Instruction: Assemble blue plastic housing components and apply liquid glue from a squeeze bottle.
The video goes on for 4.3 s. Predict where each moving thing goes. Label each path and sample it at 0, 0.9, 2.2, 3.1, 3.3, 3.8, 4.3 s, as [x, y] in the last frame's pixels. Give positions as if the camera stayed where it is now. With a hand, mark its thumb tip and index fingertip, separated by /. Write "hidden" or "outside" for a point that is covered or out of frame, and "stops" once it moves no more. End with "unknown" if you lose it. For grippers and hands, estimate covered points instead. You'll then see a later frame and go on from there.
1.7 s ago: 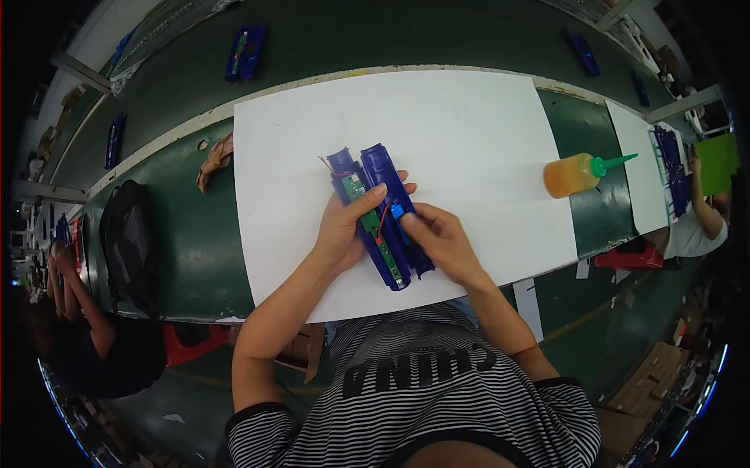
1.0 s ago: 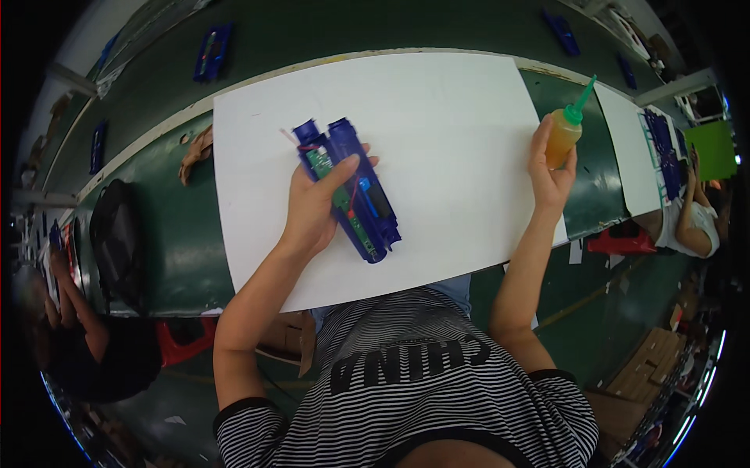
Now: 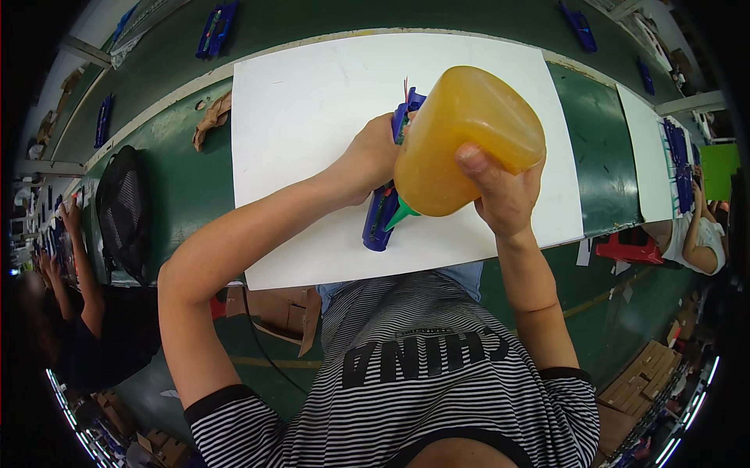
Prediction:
squeeze bottle of yellow glue with green nozzle: [465, 143] [487, 94] [465, 135] [564, 98] [584, 120] [576, 128] [576, 128]
blue plastic housing with circuit board: [391, 173] [394, 171] [368, 161] [354, 155] [338, 124] outside [282, 9]
left hand: [429, 133]/[419, 142] [423, 153]/[412, 143] [383, 124]/[386, 110] [357, 115]/[369, 101] [337, 82]/[353, 79] outside outside
right hand: [447, 164]/[459, 103] [527, 63]/[482, 55] [500, 116]/[470, 93] [561, 94]/[544, 73] [576, 116]/[569, 98] [570, 102]/[529, 68] [505, 72]/[469, 62]

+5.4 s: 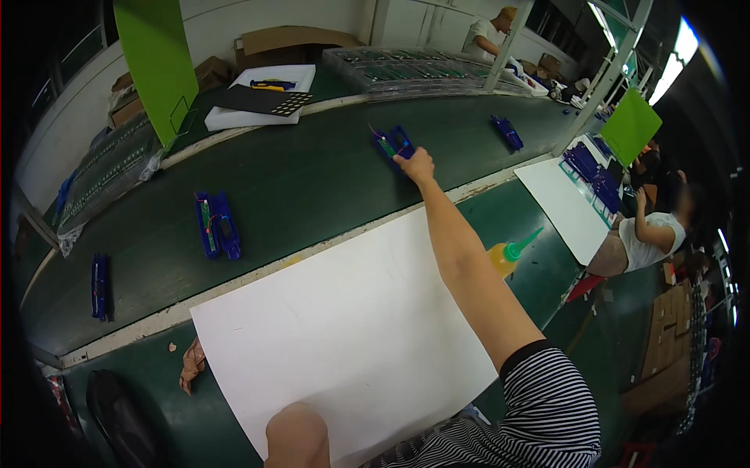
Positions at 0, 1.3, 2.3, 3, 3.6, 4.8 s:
blue plastic housing with circuit board: [396, 149] [380, 380] [372, 394] [365, 390] [371, 399] [360, 409]
right hand: [395, 157]/[417, 155] [359, 359]/[357, 353] [351, 375]/[348, 375] [393, 384]/[386, 378] [404, 398]/[396, 390] [530, 267]/[498, 246]

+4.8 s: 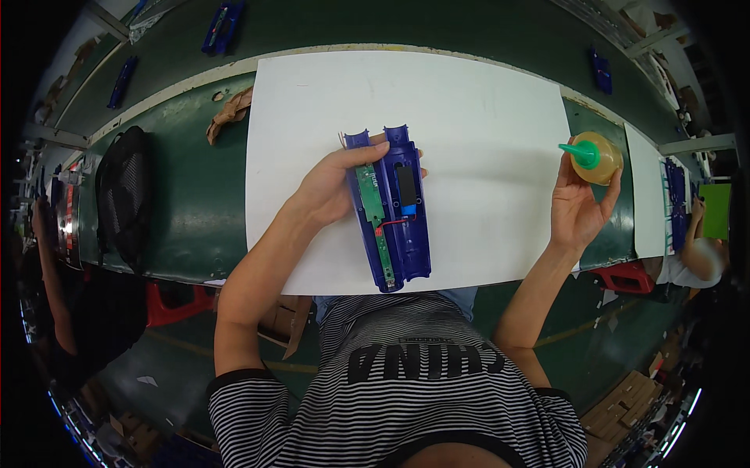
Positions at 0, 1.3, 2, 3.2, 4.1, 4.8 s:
squeeze bottle of yellow glue with green nozzle: [593, 158] [593, 175] [576, 178] [600, 197] stops
blue plastic housing with circuit board: [389, 208] [387, 204] [385, 204] [390, 185] stops
blue plastic housing with circuit board: [600, 71] [600, 71] [600, 71] [585, 54] [520, 29] [523, 96]
left hand: [388, 142]/[407, 142] [398, 146]/[398, 143] [403, 150]/[402, 149] [389, 134]/[410, 129] [395, 133]/[415, 130] [389, 131]/[408, 129]
right hand: [619, 180]/[596, 146] [624, 191]/[603, 154] [612, 187]/[580, 153] [580, 65]/[583, 72] [516, 66]/[536, 47] [515, 132]/[532, 108]

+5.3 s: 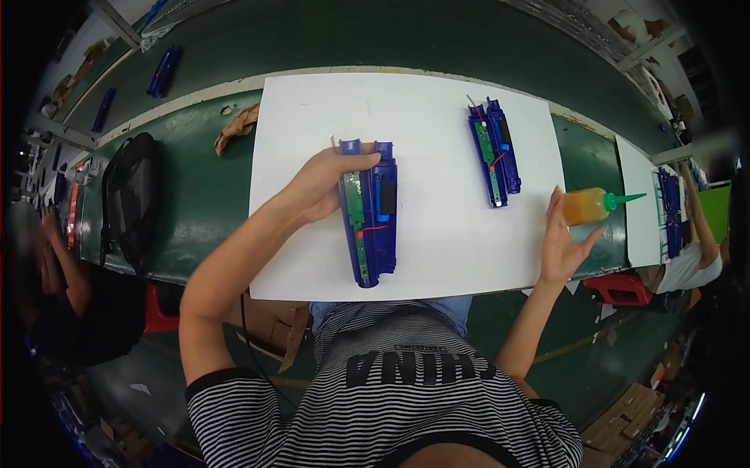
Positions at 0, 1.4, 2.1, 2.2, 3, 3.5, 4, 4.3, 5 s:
squeeze bottle of yellow glue with green nozzle: [587, 206] [430, 217] [487, 164] [486, 161] [423, 185] [444, 164] [468, 191] [443, 197] [527, 170]
blue plastic housing with circuit board: [369, 212] [371, 241] [379, 232] [379, 232] [369, 235] [374, 236] [363, 214] [363, 215] [367, 195]
left hand: [375, 154]/[378, 154] [426, 183]/[423, 190] [407, 183]/[406, 185] [407, 183]/[406, 185] [401, 185]/[406, 190] [404, 185]/[406, 188] [359, 149]/[389, 133] [357, 151]/[388, 136] [368, 139]/[385, 126]
right hand: [592, 218]/[564, 191] [401, 245]/[427, 176] [517, 144]/[488, 129] [516, 143]/[488, 126] [426, 166]/[424, 152] [457, 172]/[447, 117] [496, 172]/[483, 148] [457, 195]/[455, 160] [546, 173]/[527, 156]

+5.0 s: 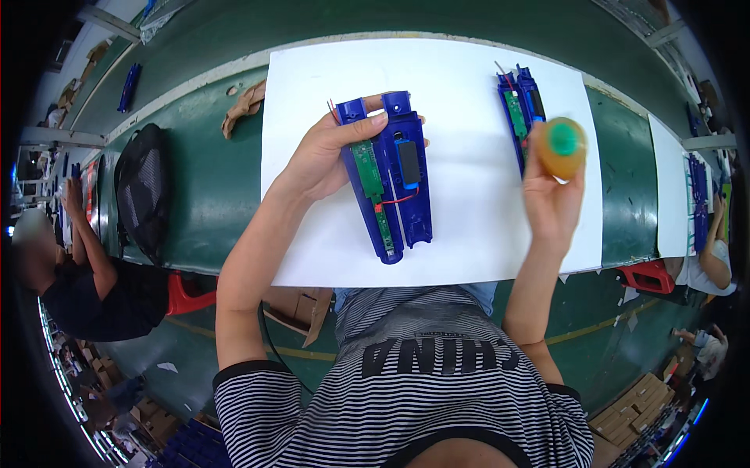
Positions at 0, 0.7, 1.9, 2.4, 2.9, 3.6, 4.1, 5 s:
squeeze bottle of yellow glue with green nozzle: [561, 147] [629, 194] stops
blue plastic housing with circuit board: [386, 177] [347, 8] [271, 19] stops
blue plastic housing with circuit board: [523, 116] [523, 116] [461, 189] [456, 190] [439, 194] [430, 187] [430, 177] [423, 182]
left hand: [384, 114]/[404, 98] outside [436, 168]/[430, 143] [418, 170]/[415, 155] [400, 140]/[398, 150] [382, 126]/[390, 133] [414, 146]/[404, 117] [447, 146]/[430, 112]
right hand: [581, 151]/[560, 131] [640, 210]/[626, 164] [457, 163]/[462, 151] [442, 169]/[447, 160] [436, 173]/[434, 165] [467, 187]/[483, 159] [453, 195]/[453, 174] [632, 218]/[599, 170]

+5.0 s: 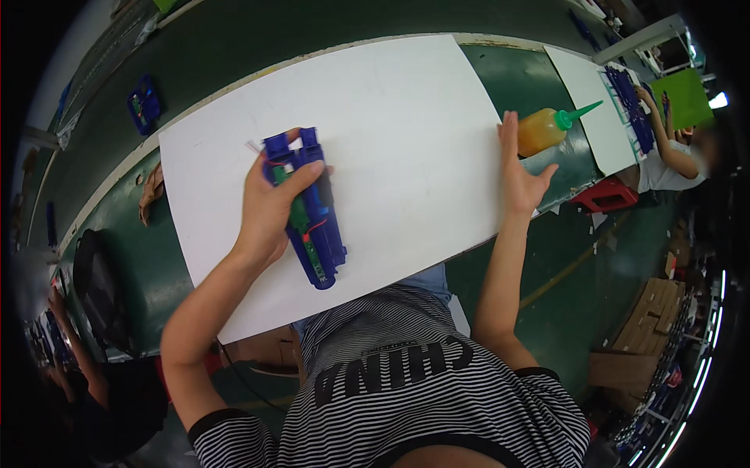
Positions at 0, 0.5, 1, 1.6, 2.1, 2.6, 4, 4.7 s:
squeeze bottle of yellow glue with green nozzle: [541, 131] [492, 133] [349, 158] [320, 171] [401, 66] [358, 143] [494, 83] [513, 121]
blue plastic housing with circuit board: [306, 207] [317, 198] [314, 216] [298, 250] [313, 200] [291, 204] [266, 180] [246, 96]
left hand: [318, 164]/[300, 136] [337, 160]/[323, 144] [346, 149]/[340, 143] [336, 167]/[344, 131] [336, 162]/[324, 147] [288, 153]/[284, 128] [261, 139]/[244, 112] [237, 49]/[234, 34]
right hand: [559, 154]/[506, 121] [525, 142]/[508, 89] [317, 195]/[335, 121] [298, 218]/[296, 137] [434, 46]/[402, 38] [353, 132]/[361, 106] [499, 88]/[476, 73] [535, 129]/[497, 101]

